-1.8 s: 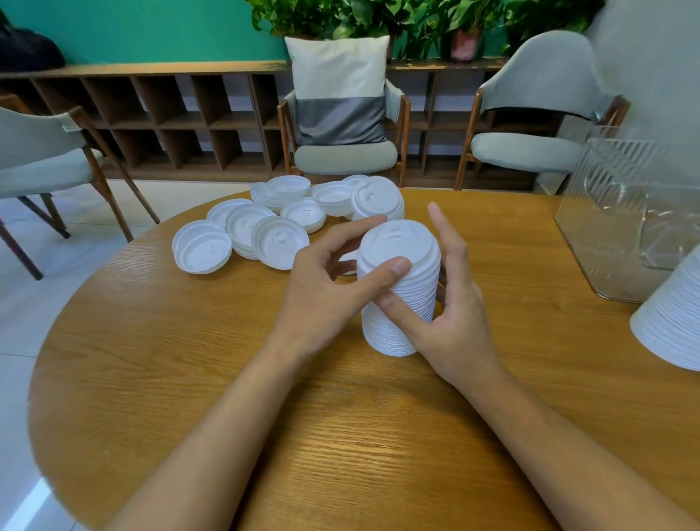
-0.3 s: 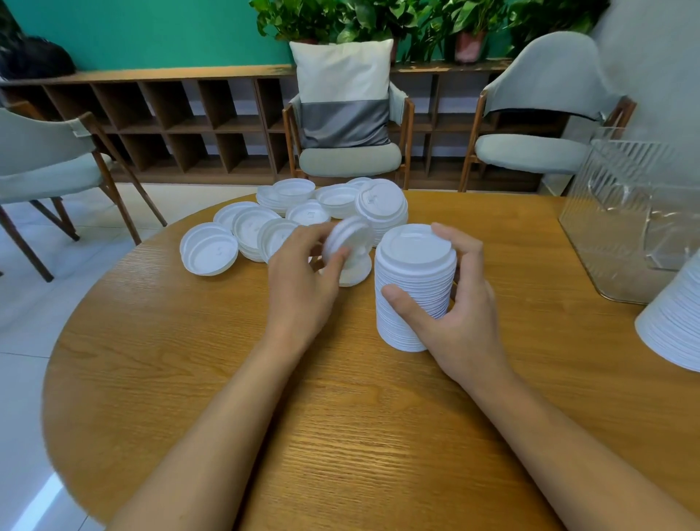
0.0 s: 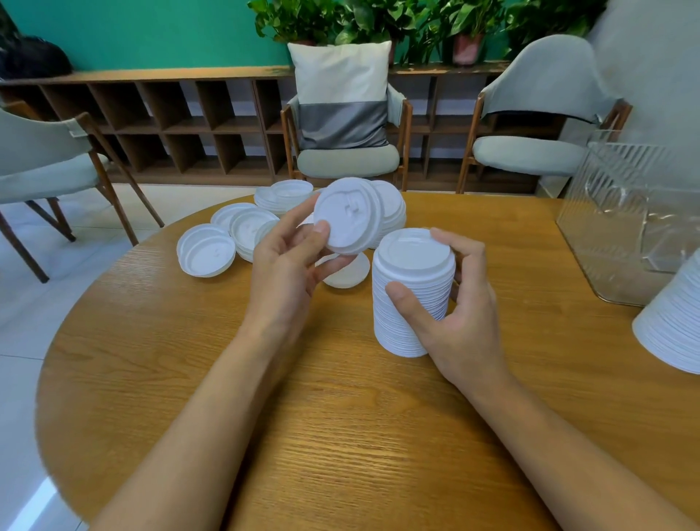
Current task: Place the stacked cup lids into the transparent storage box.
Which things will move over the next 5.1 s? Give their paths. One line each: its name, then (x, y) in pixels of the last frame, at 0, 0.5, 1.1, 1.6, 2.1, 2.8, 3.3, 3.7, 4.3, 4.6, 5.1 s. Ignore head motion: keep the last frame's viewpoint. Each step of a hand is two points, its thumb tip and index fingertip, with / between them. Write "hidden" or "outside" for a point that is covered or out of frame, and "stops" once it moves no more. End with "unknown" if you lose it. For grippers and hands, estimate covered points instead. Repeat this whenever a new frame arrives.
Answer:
tall stack of white cup lids: (412, 294) (408, 304) (404, 304) (403, 305) (404, 306) (403, 302) (406, 300) (408, 294) (605, 344) outside outside
white cup lid: (348, 216) (397, 253) (402, 254) (396, 253) (401, 254) (402, 258) (403, 259) (402, 258) outside outside outside
left hand: (325, 226)/(323, 199) (374, 245)/(379, 243) (408, 282)/(389, 232) (402, 272)/(389, 226) (425, 269)/(403, 223) (404, 268)/(399, 235) (411, 273)/(402, 237) (341, 243)/(399, 252) (511, 360)/(518, 352) (661, 408)/(661, 405) outside
right hand: (393, 288)/(434, 235) (391, 291)/(422, 228) (382, 297)/(432, 220) (386, 294)/(423, 227) (388, 297)/(425, 228) (381, 303)/(420, 238) (377, 318)/(426, 232) (377, 345)/(424, 243) (599, 417)/outside outside outside

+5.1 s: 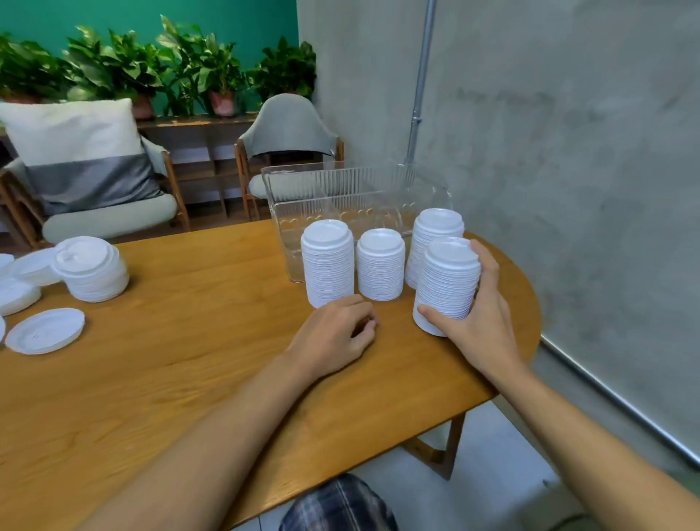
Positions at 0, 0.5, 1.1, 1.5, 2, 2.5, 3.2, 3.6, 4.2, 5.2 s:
short pile of white cup lids: (92, 269) (92, 269) (92, 269) (92, 269) (92, 269) (92, 269) (102, 282) (134, 310) (121, 290) (121, 290)
white cup lid: (83, 255) (83, 255) (83, 255) (83, 255) (83, 255) (83, 255) (99, 271) (109, 312) (129, 361) (150, 348)
white cup lid: hidden hidden hidden hidden hidden hidden hidden hidden (164, 289) (129, 281)
left hand: (374, 322)/(376, 326) (372, 323)/(377, 324) (369, 327)/(372, 325) (287, 345)/(293, 338) (67, 379)/(73, 370) (79, 324)/(62, 304) (69, 330)/(52, 306) (132, 315)/(100, 280) (149, 365)/(135, 309) (128, 315)/(141, 299)
right hand: (420, 311)/(470, 242) (424, 297)/(478, 230) (426, 328)/(480, 270) (330, 348)/(353, 310) (144, 366)/(158, 341) (110, 313)/(126, 262) (93, 308)/(94, 257) (124, 339)/(127, 279) (170, 339)/(166, 273) (142, 370)/(153, 317)

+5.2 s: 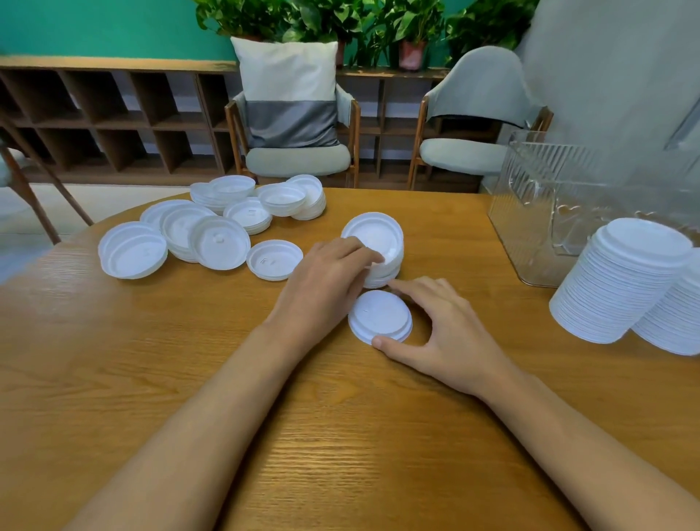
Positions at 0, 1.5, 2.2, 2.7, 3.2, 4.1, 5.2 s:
white cup lid: (373, 238) (386, 301) (391, 304) (390, 307) (387, 307) (387, 307) hidden
white cup lid: hidden (374, 239) (374, 239) (374, 239) (375, 239) (369, 241) (388, 299)
left hand: (358, 272)/(375, 259) (376, 319)/(380, 285) (388, 317)/(389, 283) (389, 320)/(384, 285) (354, 280)/(370, 252) (365, 260)/(364, 244) (396, 312)/(384, 278)
right hand: (375, 341)/(384, 283) (388, 338)/(391, 269) (388, 332)/(397, 273) (388, 331)/(391, 277) (384, 332)/(390, 269) (383, 332)/(394, 264) (383, 337)/(397, 268)

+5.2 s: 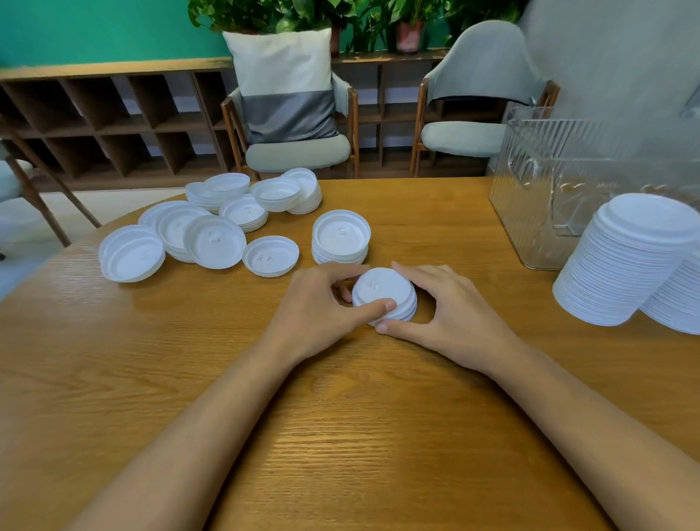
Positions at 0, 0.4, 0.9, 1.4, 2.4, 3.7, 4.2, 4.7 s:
white cup lid: (341, 232) (341, 232) (328, 230) (333, 225) (374, 289) (383, 293) stops
left hand: (391, 303)/(378, 269) (388, 297)/(377, 274) (325, 265)/(337, 249) (328, 253)/(328, 242) (399, 302)/(376, 267) (379, 318)/(377, 255) (336, 265)/(338, 236) (327, 263)/(326, 251)

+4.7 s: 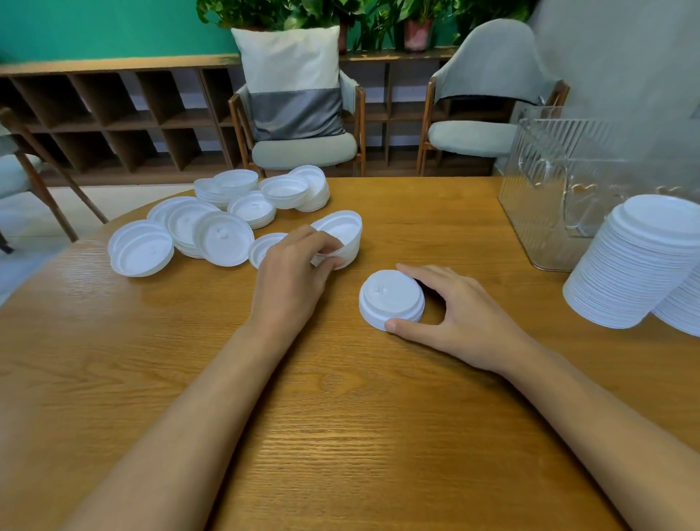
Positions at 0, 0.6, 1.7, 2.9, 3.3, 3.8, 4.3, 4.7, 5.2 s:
white cup lid: (336, 231) (377, 280) (392, 292) (394, 292) (394, 292) hidden hidden hidden hidden
white cup lid: hidden (335, 234) (335, 234) (334, 243) (371, 243) (382, 293) (386, 287) (391, 289) (392, 292)
left hand: (336, 261)/(335, 249) (359, 258)/(364, 238) (399, 312)/(390, 254) (344, 258)/(331, 249) (349, 238)/(354, 212) (390, 279)/(382, 274) (380, 314)/(384, 241) (401, 308)/(388, 239) (393, 319)/(387, 246)
right hand: (389, 327)/(396, 263) (386, 329)/(396, 249) (389, 336)/(397, 254) (386, 331)/(394, 258) (387, 323)/(397, 247) (386, 330)/(385, 262) (388, 331)/(392, 249) (391, 332)/(394, 256) (388, 338)/(399, 252)

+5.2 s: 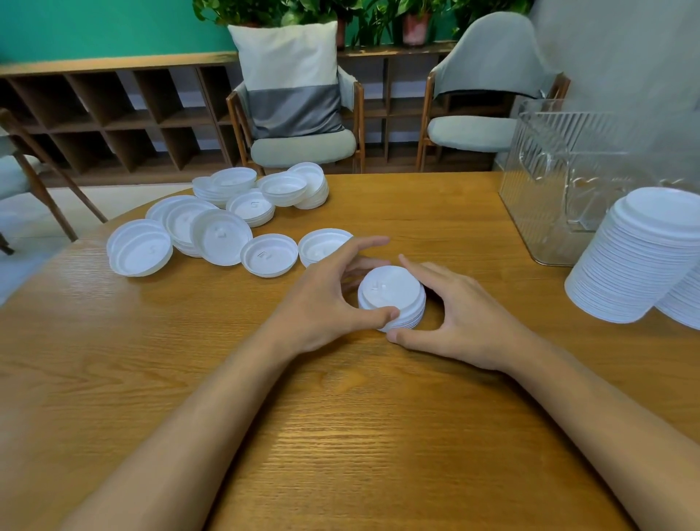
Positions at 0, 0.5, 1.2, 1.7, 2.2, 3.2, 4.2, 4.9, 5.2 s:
white cup lid: (325, 243) (325, 243) (328, 240) (356, 233) (382, 288) (392, 289) (394, 288) hidden hidden
white cup lid: hidden hidden hidden hidden (324, 243) (324, 243) (339, 250) (376, 281) (387, 290)
left hand: (393, 316)/(386, 243) (341, 258)/(342, 241) (324, 264)/(334, 252) (333, 232)/(325, 219) (366, 267)/(377, 266) (385, 314)/(385, 257) (348, 271)/(336, 260) (361, 255)/(365, 231) (383, 265)/(377, 267)
right hand: (388, 335)/(399, 249) (385, 330)/(402, 236) (384, 327)/(389, 259) (388, 325)/(398, 241) (387, 329)/(386, 257) (386, 337)/(397, 246) (388, 329)/(399, 250) (386, 329)/(395, 237) (385, 335)/(386, 254)

